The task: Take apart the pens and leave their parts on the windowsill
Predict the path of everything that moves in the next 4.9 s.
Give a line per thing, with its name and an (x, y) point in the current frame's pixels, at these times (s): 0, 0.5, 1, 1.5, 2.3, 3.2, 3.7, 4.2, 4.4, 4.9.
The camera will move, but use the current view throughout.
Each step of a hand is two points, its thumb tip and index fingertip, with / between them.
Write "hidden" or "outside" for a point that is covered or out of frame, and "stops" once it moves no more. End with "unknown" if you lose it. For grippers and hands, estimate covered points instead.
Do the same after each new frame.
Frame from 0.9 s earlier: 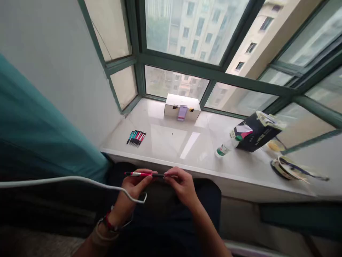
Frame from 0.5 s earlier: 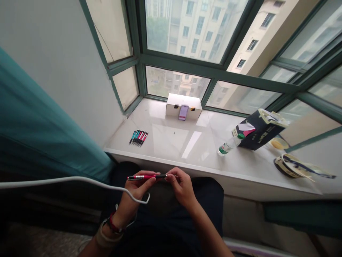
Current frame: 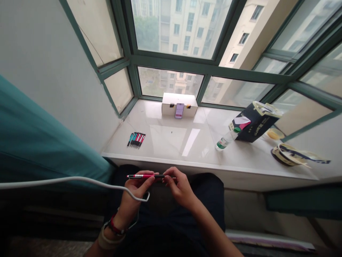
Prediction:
red pen with black grip: (146, 176) (146, 175) (149, 175) (148, 172) (148, 173) (145, 175) (148, 173) (151, 171) (151, 170) (143, 162)
left hand: (153, 179)/(152, 173) (153, 178)/(152, 171) (155, 178)/(153, 173) (154, 176)/(151, 170) (155, 176)/(154, 171) (157, 179)/(156, 173) (153, 176)/(154, 172) (154, 172)/(155, 170) (155, 172)/(155, 170) (143, 159)/(144, 158)
right hand: (166, 177)/(164, 177) (165, 179)/(164, 178) (167, 179)/(167, 189) (166, 179)/(164, 175) (166, 178)/(164, 184) (164, 179)/(160, 184) (159, 181)/(156, 180) (162, 178)/(159, 184) (163, 178)/(158, 183) (170, 177)/(165, 174)

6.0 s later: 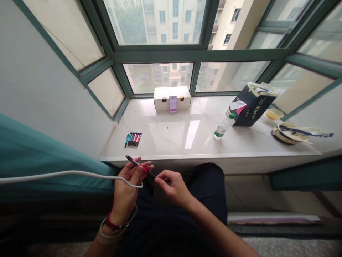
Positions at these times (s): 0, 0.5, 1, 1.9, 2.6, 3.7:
red pen with black grip: (141, 168) (142, 171) (145, 179) (146, 182) (143, 181) (141, 139)
left hand: (142, 167)/(140, 159) (142, 170)/(142, 163) (146, 175)/(148, 171) (146, 180)/(148, 176) (132, 168)/(138, 174) (127, 166)/(133, 168)
right hand: (157, 180)/(156, 184) (153, 185)/(153, 186) (154, 192)/(152, 206) (155, 194)/(149, 200) (148, 192)/(148, 190) (141, 143)/(145, 145)

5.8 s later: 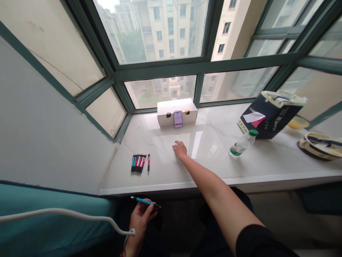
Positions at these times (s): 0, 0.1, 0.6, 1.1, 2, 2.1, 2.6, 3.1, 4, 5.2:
teal pen with black grip: (145, 202) (141, 203) (144, 200) (148, 226) (150, 256) (152, 256) (146, 255) (144, 255) (148, 242) outside
small metal pen tip: (174, 145) (174, 145) (166, 196) (173, 215) hidden hidden hidden hidden hidden hidden
left hand: (153, 203)/(149, 200) (151, 204)/(146, 201) (154, 200)/(149, 195) (161, 226)/(152, 216) (171, 255)/(158, 237) outside/(160, 239) (162, 250)/(153, 233) (162, 251)/(155, 231) (150, 238)/(140, 216) unknown
right hand: (174, 146)/(175, 143) (174, 145)/(174, 145) (171, 197)/(168, 193) (180, 225)/(176, 216) (184, 237)/(179, 248) (186, 236)/outside (180, 242)/outside (178, 227)/outside (176, 244)/(173, 247) outside

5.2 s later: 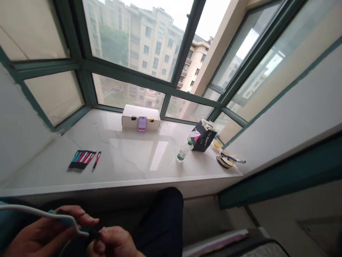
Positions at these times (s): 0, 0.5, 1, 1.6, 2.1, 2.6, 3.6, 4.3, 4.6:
red pen with black grip: (97, 161) (97, 161) (97, 161) (97, 161) (97, 159) (117, 159) (123, 168) (128, 171) (129, 169)
teal pen with black grip: (72, 223) (63, 185) (65, 168) (66, 158) (63, 163) stops
right hand: (106, 232)/(102, 248) (134, 187)/(136, 194) (149, 165)/(150, 161) (149, 165)/(151, 160) (149, 166)/(151, 160) (149, 165)/(151, 160) (149, 165)/(151, 160) (134, 164)/(136, 172) (134, 161)/(135, 171)

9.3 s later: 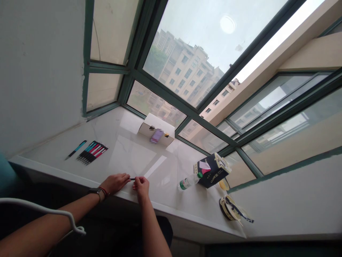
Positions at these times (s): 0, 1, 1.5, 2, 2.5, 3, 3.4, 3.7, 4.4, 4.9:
red pen with black grip: (130, 179) (129, 176) (129, 176) (114, 161) (128, 171) (129, 174) (128, 173) stops
left hand: (129, 181)/(128, 181) (129, 178)/(127, 179) (129, 178)/(128, 180) (119, 161)/(120, 162) (132, 169)/(129, 169) (133, 172)/(127, 172) (132, 170)/(126, 172) (132, 172)/(126, 173) (132, 172)/(125, 172) (133, 170)/(128, 171)
right hand: (136, 177)/(137, 180) (141, 151)/(139, 150) (141, 151)/(143, 148) (136, 183)/(135, 186) (139, 178)/(131, 186) (140, 185)/(134, 191) (141, 182)/(130, 190) (138, 183)/(133, 187) (140, 181)/(131, 188) (141, 179)/(131, 184)

